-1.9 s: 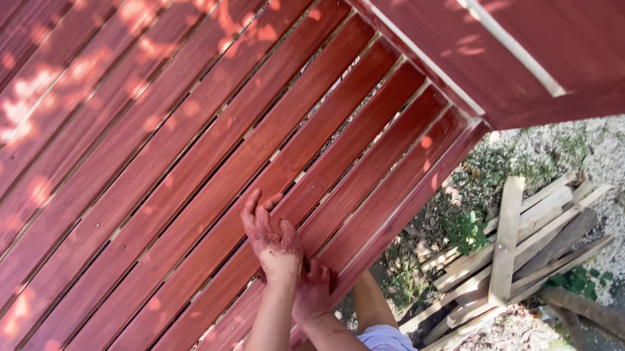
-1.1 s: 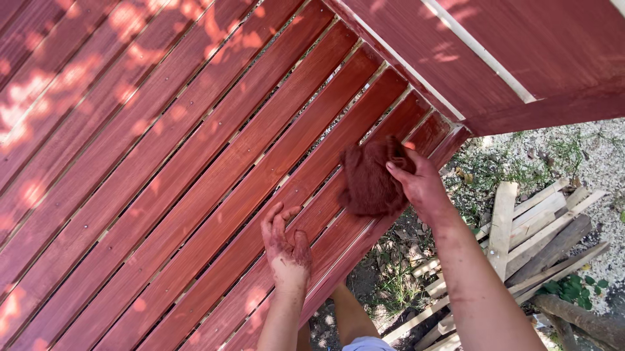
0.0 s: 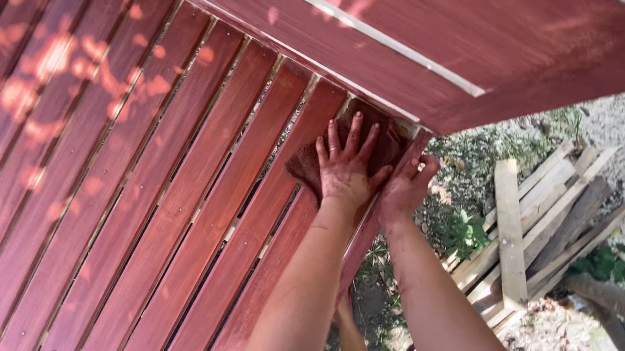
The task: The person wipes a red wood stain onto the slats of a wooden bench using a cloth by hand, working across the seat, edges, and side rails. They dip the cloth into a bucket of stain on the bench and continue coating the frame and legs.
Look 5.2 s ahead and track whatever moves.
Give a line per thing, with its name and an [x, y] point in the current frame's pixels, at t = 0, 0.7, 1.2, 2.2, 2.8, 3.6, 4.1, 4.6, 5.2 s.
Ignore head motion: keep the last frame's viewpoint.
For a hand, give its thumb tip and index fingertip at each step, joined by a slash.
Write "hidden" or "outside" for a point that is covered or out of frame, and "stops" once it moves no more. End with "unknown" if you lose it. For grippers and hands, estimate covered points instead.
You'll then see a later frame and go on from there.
dark red-brown stained cloth: [342, 154] [344, 153] [344, 157] [278, 264] [331, 163] [308, 227] [290, 246] [333, 159] [329, 177]
left hand: [383, 170]/[372, 127] [379, 167]/[398, 142] [387, 167]/[396, 144] [305, 276]/[312, 244] [360, 166]/[370, 135] [341, 231]/[358, 204] [327, 244]/[344, 227] [373, 163]/[393, 144] [357, 186]/[379, 171]
right hand: [415, 160]/[414, 157] [408, 166]/[409, 160] [411, 165]/[411, 161] [402, 164]/[402, 160] [407, 167]/[408, 162] [411, 149]/[412, 147] [409, 158]/[411, 152] [406, 167]/[408, 160] [410, 160]/[413, 153]

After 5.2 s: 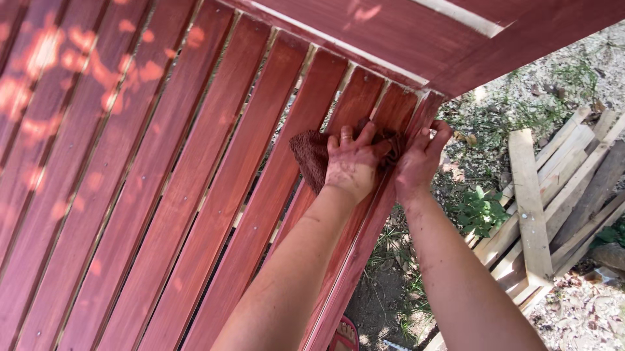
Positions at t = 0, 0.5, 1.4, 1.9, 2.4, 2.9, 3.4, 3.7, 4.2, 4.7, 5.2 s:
dark red-brown stained cloth: [340, 154] [300, 250] outside [301, 239] [326, 178] [268, 308] outside outside [252, 334] [254, 334] outside
left hand: [370, 161]/[393, 143] [324, 261]/[343, 240] outside/[295, 348] [348, 243]/[355, 222] [360, 181]/[372, 158] [302, 316]/[308, 284] outside outside [298, 328]/[311, 314] [296, 345]/[305, 320] outside
right hand: [427, 128]/[429, 121] [422, 165]/[415, 159] [373, 220]/[379, 218] [364, 240]/[368, 236] [363, 247]/[369, 240] [374, 235]/[375, 226] [383, 213]/[380, 213] [375, 219]/[378, 213] [368, 220]/[376, 217] [373, 225]/[370, 213] [317, 315]/[337, 300]

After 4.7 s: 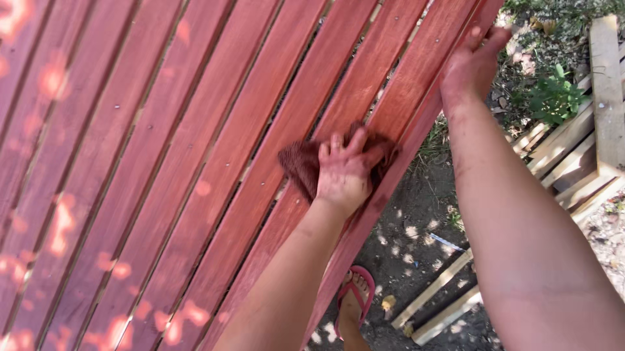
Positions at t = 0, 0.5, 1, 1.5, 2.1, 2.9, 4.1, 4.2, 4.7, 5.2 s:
dark red-brown stained cloth: [332, 164] [257, 302] [255, 301] [303, 218] [254, 306] [252, 310] [270, 281] [252, 314] [244, 322] [297, 227]
left hand: [378, 174]/[389, 148] [288, 316]/[308, 293] [304, 307]/[313, 292] [353, 219]/[366, 202] [310, 303]/[305, 287] [318, 281]/[322, 262] [328, 266]/[336, 255] [306, 304]/[315, 286] [301, 308]/[310, 298] [352, 199]/[364, 182]
right hand: [486, 28]/[475, 30] [401, 147]/[425, 131] [401, 156]/[423, 139] [395, 169]/[421, 151] [400, 163]/[425, 145] [399, 165]/[428, 148] [397, 167]/[427, 148] [399, 166]/[427, 148] [397, 165]/[427, 148] [390, 174]/[418, 155]

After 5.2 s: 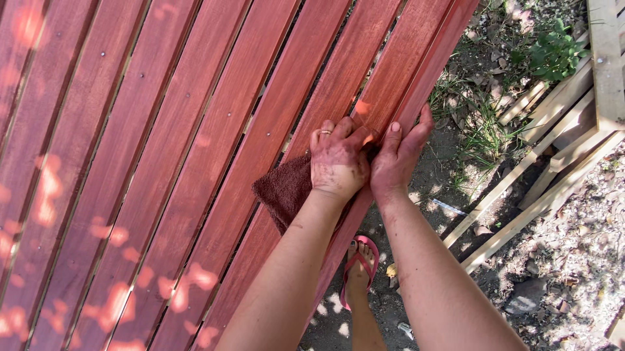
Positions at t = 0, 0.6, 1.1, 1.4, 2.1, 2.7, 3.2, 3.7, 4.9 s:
dark red-brown stained cloth: [303, 185] [287, 213] [237, 323] [252, 287] [343, 78] [283, 239] [237, 346] outside [259, 265]
left hand: [358, 153]/[371, 135] [345, 189]/[341, 176] [283, 325]/[271, 297] [295, 271]/[299, 245] [409, 54]/[400, 32] [323, 240]/[321, 218] [268, 346]/[263, 330] [258, 346]/[252, 323] [313, 256]/[306, 227]
right hand: [399, 122]/[427, 101] [401, 114]/[427, 94] [392, 138]/[412, 112] [387, 146]/[412, 122] [383, 154]/[371, 144] [394, 142]/[416, 124] [428, 110]/[425, 79] [338, 227]/[370, 207] [323, 253]/[357, 236]

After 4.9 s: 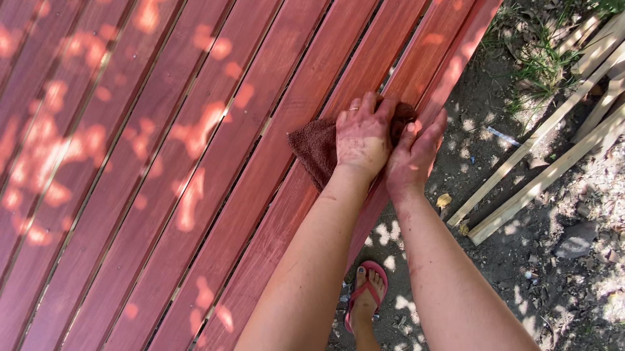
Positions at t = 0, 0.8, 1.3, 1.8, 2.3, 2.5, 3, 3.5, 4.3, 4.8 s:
dark red-brown stained cloth: [337, 144] [258, 292] [292, 231] [306, 216] [236, 342] outside outside outside outside outside
left hand: [398, 128]/[395, 95] [311, 279]/[314, 261] [342, 218]/[352, 199] [348, 206]/[354, 184] [284, 329]/[284, 304] outside/[242, 319] outside outside outside outside
right hand: [413, 119]/[448, 103] [415, 116]/[449, 101] [413, 119]/[448, 105] [419, 116]/[450, 101] [420, 170]/[447, 158] [315, 289]/[322, 272] outside outside outside outside

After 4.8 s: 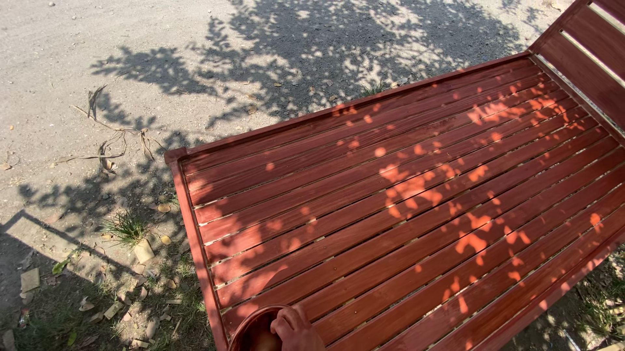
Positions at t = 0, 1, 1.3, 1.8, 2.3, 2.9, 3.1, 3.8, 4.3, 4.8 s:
dark red-brown stained cloth: [260, 331] [264, 325] [263, 321] [272, 327] [261, 322] [263, 326] [265, 327] [264, 337] [266, 348] outside
left hand: [276, 301]/[269, 307] [276, 336]/[244, 315] [277, 318]/[249, 311] [248, 302]/[253, 315] [240, 309]/[255, 303] [244, 304]/[252, 294] [243, 306]/[253, 296] [243, 318]/[256, 308] [242, 346]/[250, 332] outside
right hand: [273, 333]/[278, 329] [260, 297]/[254, 302] [263, 296]/[264, 305] [271, 296]/[263, 308] [260, 309]/[268, 301] [260, 306]/[266, 301] [258, 305]/[268, 297] [255, 315]/[261, 311] [255, 350]/[265, 326] outside

